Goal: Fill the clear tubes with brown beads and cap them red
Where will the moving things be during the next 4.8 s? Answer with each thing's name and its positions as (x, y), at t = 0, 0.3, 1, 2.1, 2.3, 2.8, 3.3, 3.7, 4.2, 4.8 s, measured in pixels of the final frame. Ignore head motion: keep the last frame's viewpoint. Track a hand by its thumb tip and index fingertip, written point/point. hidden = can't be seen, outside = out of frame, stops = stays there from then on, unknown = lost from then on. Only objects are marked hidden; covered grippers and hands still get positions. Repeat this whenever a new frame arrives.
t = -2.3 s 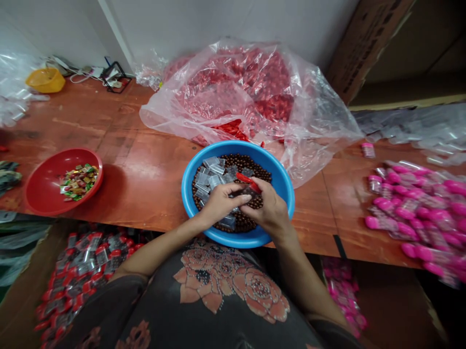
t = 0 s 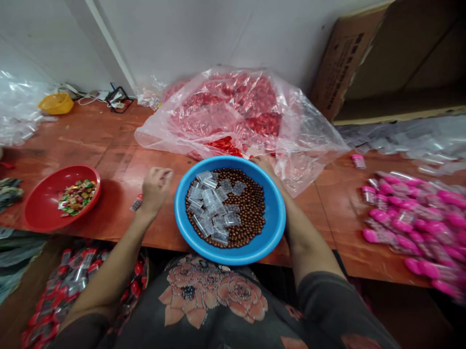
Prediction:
clear plastic tube: hidden (227, 188) (245, 194) (254, 206) (258, 206) (247, 207) (256, 208) (263, 205) (243, 204) (237, 206)
red cap: hidden (276, 167) (309, 212) (300, 226) (293, 221) (293, 214) (297, 219) (298, 215) (260, 196) (247, 198)
left hand: (171, 174)/(171, 172) (229, 186)/(222, 187) (237, 207)/(238, 198) (251, 212)/(254, 207) (254, 213)/(255, 206) (241, 207)/(246, 207) (250, 210)/(254, 209) (256, 212)/(260, 203) (239, 215)/(246, 207) (232, 213)/(239, 203)

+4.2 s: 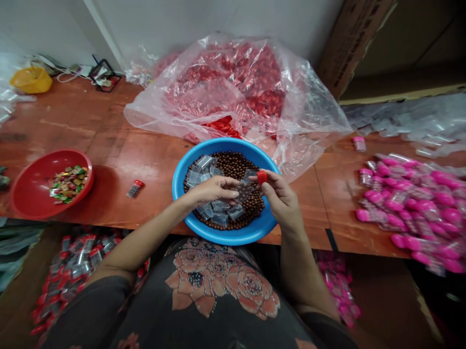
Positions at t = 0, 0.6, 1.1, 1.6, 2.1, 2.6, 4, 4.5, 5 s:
clear plastic tube: (244, 186) (239, 188) (234, 193) (225, 199) (225, 203) (230, 200) (153, 171) (150, 178) (147, 184)
red cap: (262, 177) (250, 180) (240, 186) (231, 189) (235, 194) (233, 189) (153, 163) (152, 171) (152, 177)
left hand: (240, 197)/(247, 189) (233, 196)/(239, 186) (231, 193)/(236, 184) (225, 175)/(240, 187) (225, 180)/(240, 180) (227, 177)/(240, 182) (164, 156)/(163, 158) (165, 157)/(167, 155) (239, 173)/(240, 173)
right hand: (263, 184)/(260, 171) (251, 187)/(248, 175) (240, 198)/(236, 178) (224, 207)/(228, 182) (228, 214)/(233, 190) (220, 212)/(227, 181) (272, 159)/(276, 145) (260, 128)/(266, 124) unknown

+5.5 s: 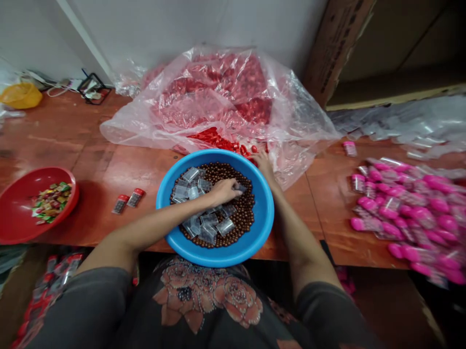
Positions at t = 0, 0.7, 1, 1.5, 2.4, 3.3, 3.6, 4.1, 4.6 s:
clear plastic tube: (239, 188) (239, 197) (246, 197) (224, 192) (234, 196) (221, 211) (215, 208) (210, 219) (203, 222)
red cap: (255, 149) (295, 190) (289, 201) (286, 212) (284, 212) (227, 206) (222, 198) (213, 208) (217, 210)
left hand: (240, 194)/(237, 191) (241, 199)/(236, 197) (243, 203)/(242, 198) (225, 195)/(225, 195) (231, 206)/(236, 196) (215, 217)/(220, 205) (214, 216)/(218, 204) (205, 198)/(219, 197) (195, 196)/(216, 197)
right hand: (248, 163)/(245, 159) (293, 187)/(299, 189) (294, 206)/(297, 199) (289, 213)/(289, 207) (286, 214)/(286, 200) (231, 205)/(224, 198) (214, 221)/(215, 193) (203, 229)/(200, 204) (216, 219)/(217, 212)

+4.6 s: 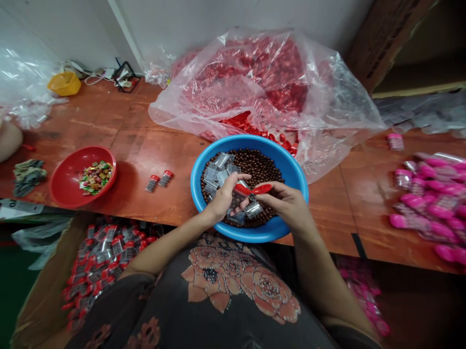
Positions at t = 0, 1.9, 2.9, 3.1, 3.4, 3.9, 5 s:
clear plastic tube: (237, 199) (172, 183) stops
red cap: (251, 189) (178, 177) stops
clear plastic tube: hidden hidden (264, 171) (268, 174) (260, 186) (254, 190) (250, 194)
red cap: hidden (298, 134) (329, 190) (323, 187) (286, 179) (275, 185) (258, 188)
left hand: (235, 172)/(252, 176) (240, 172)/(241, 173) (263, 177)/(266, 169) (265, 182)/(269, 170) (257, 193)/(261, 181) (250, 200)/(256, 187) (249, 201)/(254, 188)
right hand: (256, 194)/(254, 189) (297, 135)/(294, 133) (333, 182)/(325, 176) (327, 180)/(316, 171) (283, 184)/(282, 165) (271, 191)/(270, 176) (264, 198)/(260, 184)

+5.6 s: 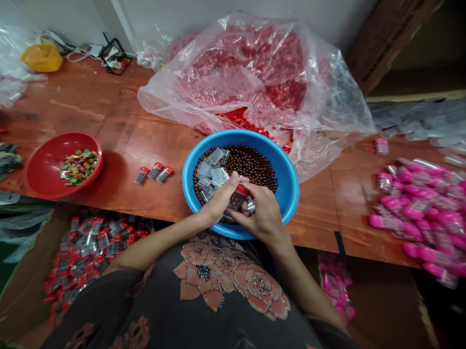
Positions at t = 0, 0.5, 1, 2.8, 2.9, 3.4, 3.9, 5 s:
clear plastic tube: (237, 200) (235, 202) (238, 200) (153, 179) stops
red cap: (242, 190) (240, 194) (242, 191) (158, 172) stops
clear plastic tube: hidden hidden hidden (248, 180) (251, 178) (254, 171) (261, 168) (255, 173)
red cap: hidden hidden hidden hidden (294, 160) (307, 173) (307, 193) (331, 197)
right hand: (232, 208)/(242, 182) (231, 214)/(238, 190) (228, 212)/(242, 178) (284, 159)/(285, 157) (286, 159)/(287, 156) (309, 169)/(312, 164) (317, 187)/(318, 185) (326, 203)/(326, 195)

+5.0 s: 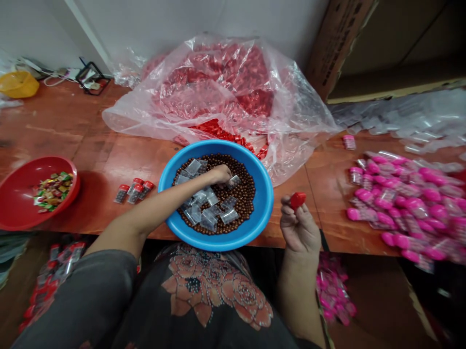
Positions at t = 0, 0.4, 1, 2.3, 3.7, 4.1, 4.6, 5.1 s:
clear plastic tube: (233, 180) (238, 180) (233, 186) (214, 194) (212, 196) (212, 197) (211, 198) (208, 205)
red cap: (297, 200) (289, 202) (264, 180) (234, 180) (215, 189) (215, 190) (215, 189) (210, 194)
left hand: (233, 185)/(232, 184) (236, 185)/(236, 180) (228, 195)/(229, 184) (210, 203)/(216, 188) (212, 201)/(219, 188) (212, 202)/(219, 190) (212, 201)/(219, 190) (208, 184)/(225, 184)
right hand: (294, 206)/(294, 198) (290, 205)/(287, 193) (262, 186)/(262, 177) (233, 187)/(231, 175) (223, 200)/(215, 192) (224, 199)/(218, 192) (216, 206)/(216, 188) (208, 215)/(209, 190)

